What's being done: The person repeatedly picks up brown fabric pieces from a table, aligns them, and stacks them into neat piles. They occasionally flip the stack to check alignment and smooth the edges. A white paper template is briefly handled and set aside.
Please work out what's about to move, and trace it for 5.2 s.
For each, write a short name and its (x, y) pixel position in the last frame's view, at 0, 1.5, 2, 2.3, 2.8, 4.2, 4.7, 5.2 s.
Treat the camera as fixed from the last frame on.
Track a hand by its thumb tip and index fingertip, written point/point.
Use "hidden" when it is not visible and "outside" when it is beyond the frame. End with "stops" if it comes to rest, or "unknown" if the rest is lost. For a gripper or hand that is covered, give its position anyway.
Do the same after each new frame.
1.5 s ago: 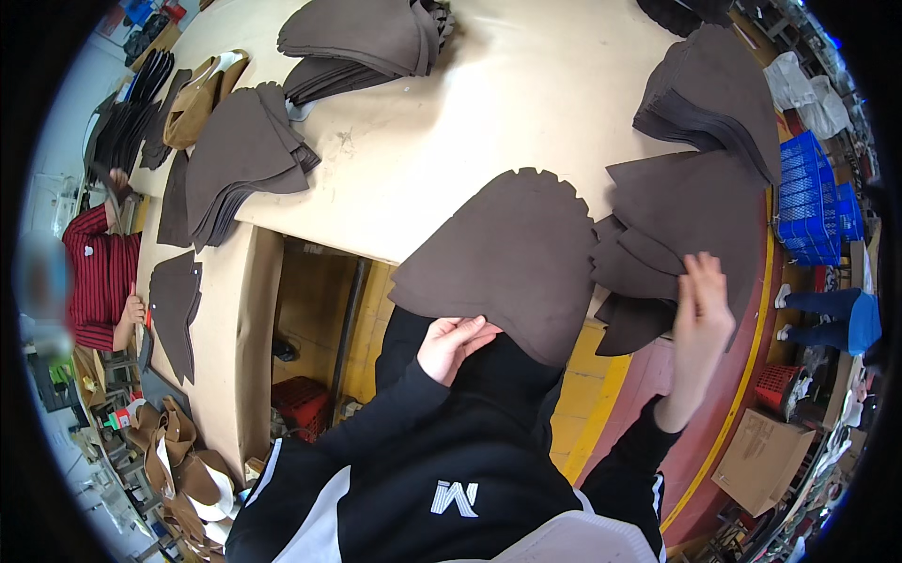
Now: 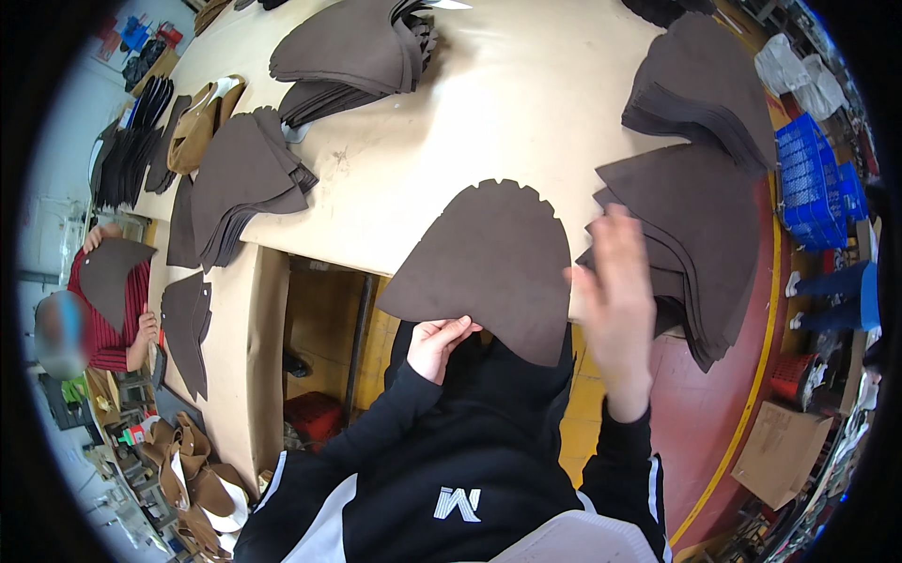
stack of brown fabric pieces: (691, 232) (675, 264) (660, 289) (615, 298) (548, 204) (429, 198) (377, 197) (409, 217)
brown notched fabric piece: (486, 270) (672, 247) hidden hidden hidden hidden hidden hidden
left hand: (462, 317)/(472, 317) (637, 215)/(604, 171) (609, 256)/(579, 240) (576, 251)/(548, 247) (454, 238)/(450, 187) (459, 236)/(378, 125) (427, 216)/(350, 117) (310, 282)/(314, 190)
right hand: (572, 278)/(603, 229) (689, 327)/(716, 308) (671, 361)/(691, 344) (653, 371)/(636, 346) (596, 325)/(615, 259) (564, 173)/(545, 119) (385, 247)/(425, 117) (485, 261)/(500, 197)

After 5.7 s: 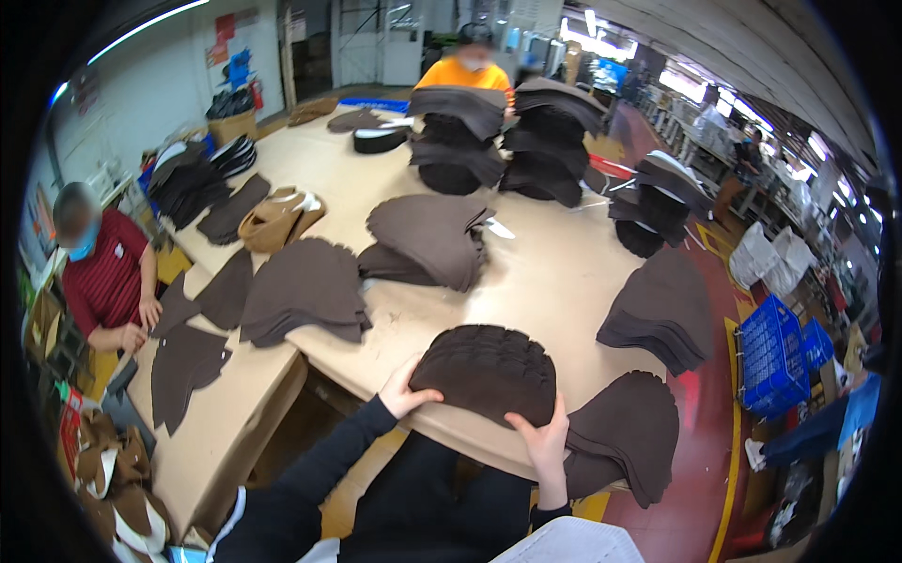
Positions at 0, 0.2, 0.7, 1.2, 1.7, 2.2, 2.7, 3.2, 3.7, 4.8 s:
stack of brown fabric pieces: (486, 373) (489, 367) (481, 385) (483, 388) (495, 348) (486, 357) (501, 394) (519, 387) (494, 389) (501, 390)
left hand: (446, 399)/(440, 353) (443, 390)/(436, 349) (429, 411)/(430, 384) (437, 390)/(425, 392) (423, 396)/(420, 356) (430, 396)/(431, 367) (438, 482)/(486, 441) (498, 458)/(494, 401) (480, 455)/(483, 420) (477, 458)/(480, 418)
right hand: (502, 413)/(533, 386) (509, 413)/(541, 394) (511, 423)/(530, 410) (521, 410)/(528, 412) (535, 403)/(557, 374) (509, 395)/(527, 372) (525, 407)/(531, 386) (548, 392)/(567, 366) (545, 415)/(564, 383) (540, 402)/(552, 385)

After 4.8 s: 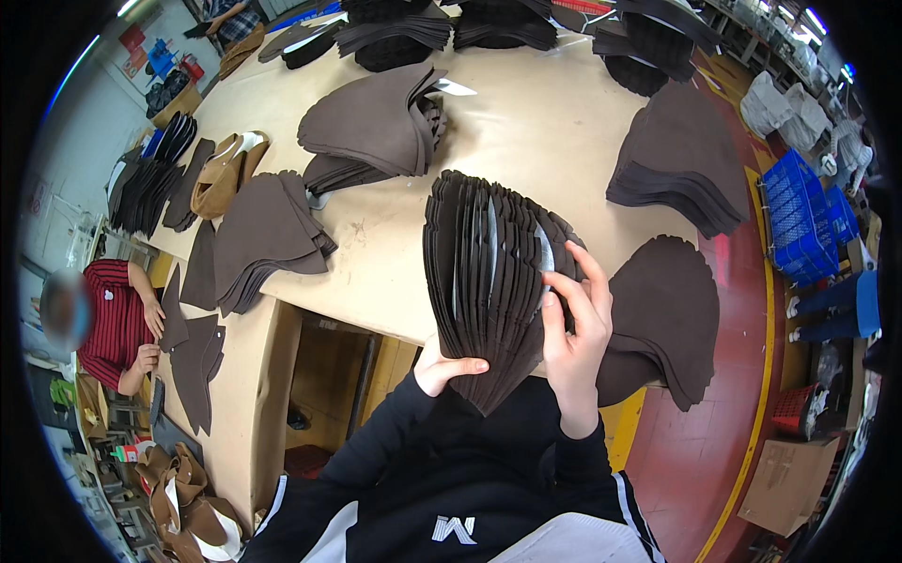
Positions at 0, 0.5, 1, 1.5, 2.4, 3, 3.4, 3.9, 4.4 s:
stack of brown fabric pieces: (493, 281) (489, 278) (488, 279) (494, 282) (502, 280) (511, 279) stops
left hand: (484, 367)/(482, 315) (478, 362)/(480, 315) (475, 362)/(477, 313) (477, 363)/(479, 318) (479, 372)/(475, 308) (476, 374)/(479, 304) (476, 374)/(478, 304) (482, 376)/(476, 298) (485, 352)/(462, 289)
right hand: (540, 295)/(551, 271) (526, 297)/(539, 285) (520, 298)/(545, 282) (529, 295)/(527, 284) (499, 289)/(522, 275) (506, 302)/(512, 289) (505, 291)/(520, 286) (488, 295)/(510, 282) (516, 277)/(543, 244)

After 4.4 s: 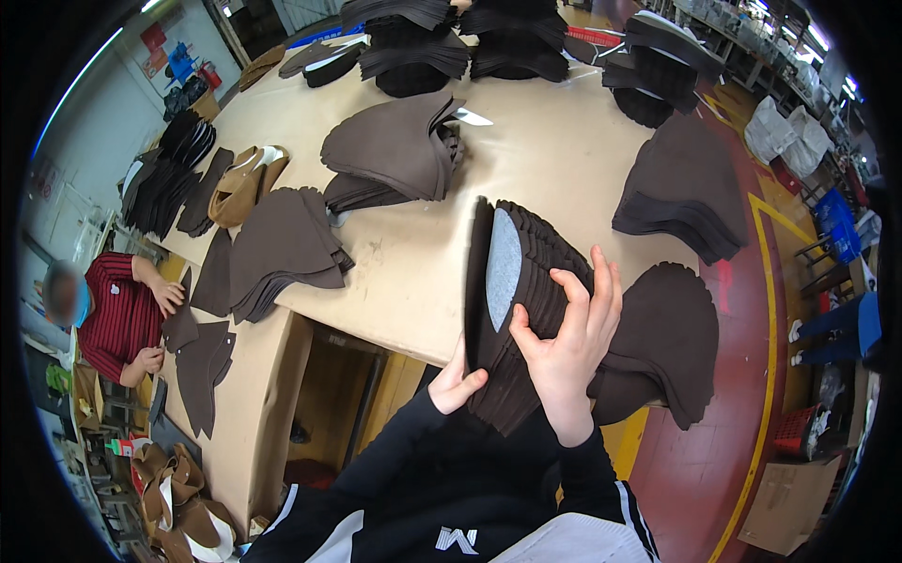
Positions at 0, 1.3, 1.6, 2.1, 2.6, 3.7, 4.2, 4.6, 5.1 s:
stack of brown fabric pieces: (524, 303) (467, 303) (455, 332) (439, 359) (501, 305) (489, 264) (524, 191) (534, 225) (534, 225)
brown fabric piece with white backing: (478, 289) (743, 342) (683, 320) stops
left hand: (494, 376)/(473, 316) (392, 352)/(459, 339) (372, 386)/(449, 380) (369, 394)/(433, 375) (448, 307)/(449, 260) (436, 287)/(446, 255) (601, 281)/(598, 271) (720, 341)/(691, 326) (714, 339)/(670, 306)
right hand: (528, 304)/(554, 273) (745, 351)/(743, 349) (520, 339)/(547, 304) (500, 394)/(501, 342) (548, 331)/(570, 296) (533, 329)/(565, 290) (564, 244)/(593, 225) (597, 295)/(604, 260) (650, 331)/(654, 297)

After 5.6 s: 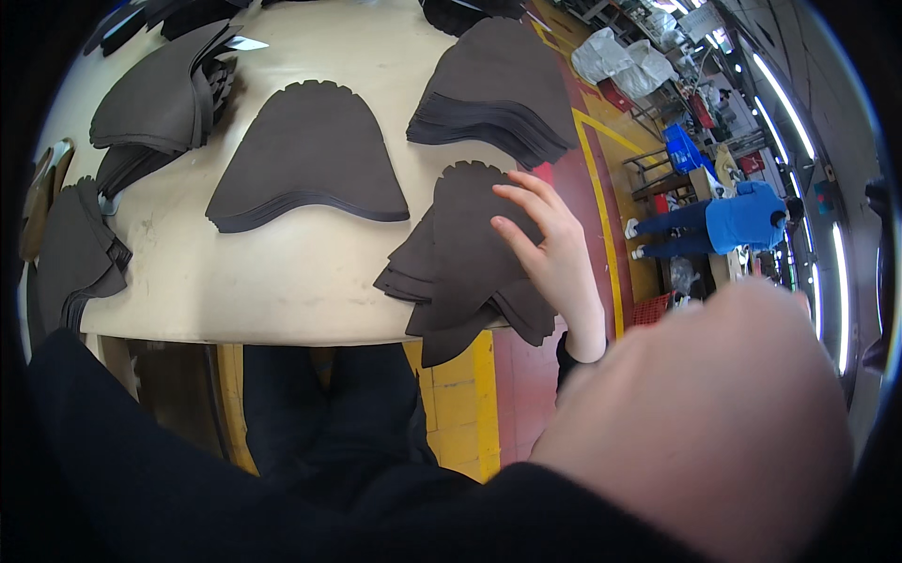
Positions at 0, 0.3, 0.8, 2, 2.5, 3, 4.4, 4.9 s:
stack of brown fabric pieces: (493, 84) (493, 84) (498, 81) (475, 84) (335, 173) (275, 214) (329, 240) (281, 252)
left hand: (598, 244)/(435, 173) (569, 255)/(390, 169) (246, 310)/(264, 283) (237, 290)/(239, 283) (242, 271)/(226, 198) (242, 285)/(205, 221) (301, 418)/(312, 331) (302, 349)/(277, 293)
right hand: (501, 222)/(506, 190) (528, 194)/(534, 164) (531, 143)/(581, 94) (512, 109)/(505, 111) (415, 297)/(403, 155) (301, 258)/(336, 179) (347, 256)/(353, 211) (339, 261)/(339, 220)

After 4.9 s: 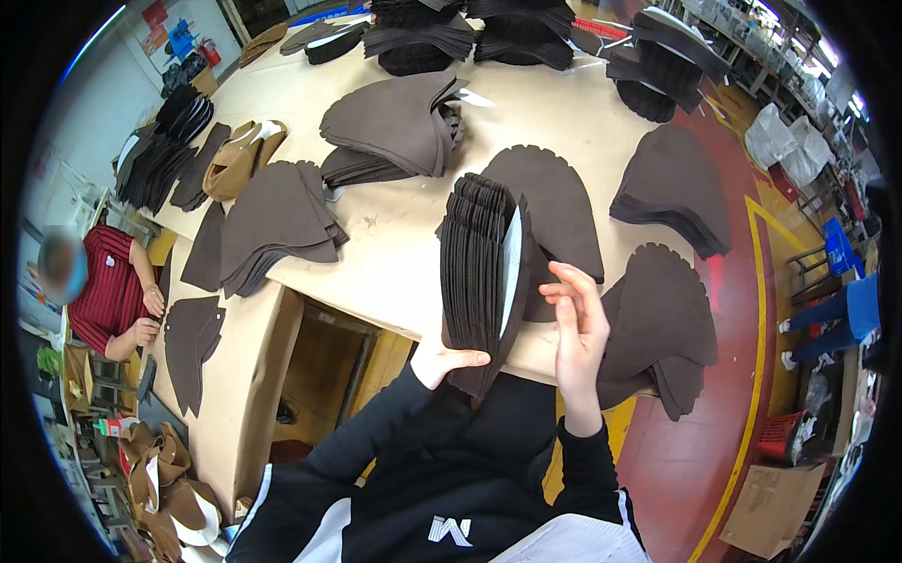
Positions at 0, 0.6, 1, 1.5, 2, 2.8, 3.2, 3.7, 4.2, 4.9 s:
stack of brown fabric pieces: (486, 281) (502, 291) (506, 290) (506, 289) (509, 289) stops
left hand: (485, 362)/(478, 312) (490, 377)/(480, 332) (491, 377)/(483, 336) (491, 382)/(469, 317) (491, 384)/(468, 313) (485, 387)/(469, 313) (487, 387)/(469, 312) (484, 387)/(467, 312) (483, 389)/(465, 310) (489, 394)/(466, 302)
right hand: (549, 298)/(556, 267) (555, 310)/(565, 297) (540, 308)/(547, 284) (538, 309)/(543, 286) (530, 310)/(537, 290) (515, 313)/(530, 310) (514, 315)/(519, 298) (510, 313)/(517, 303) (500, 313)/(510, 302) (511, 323)/(534, 283)

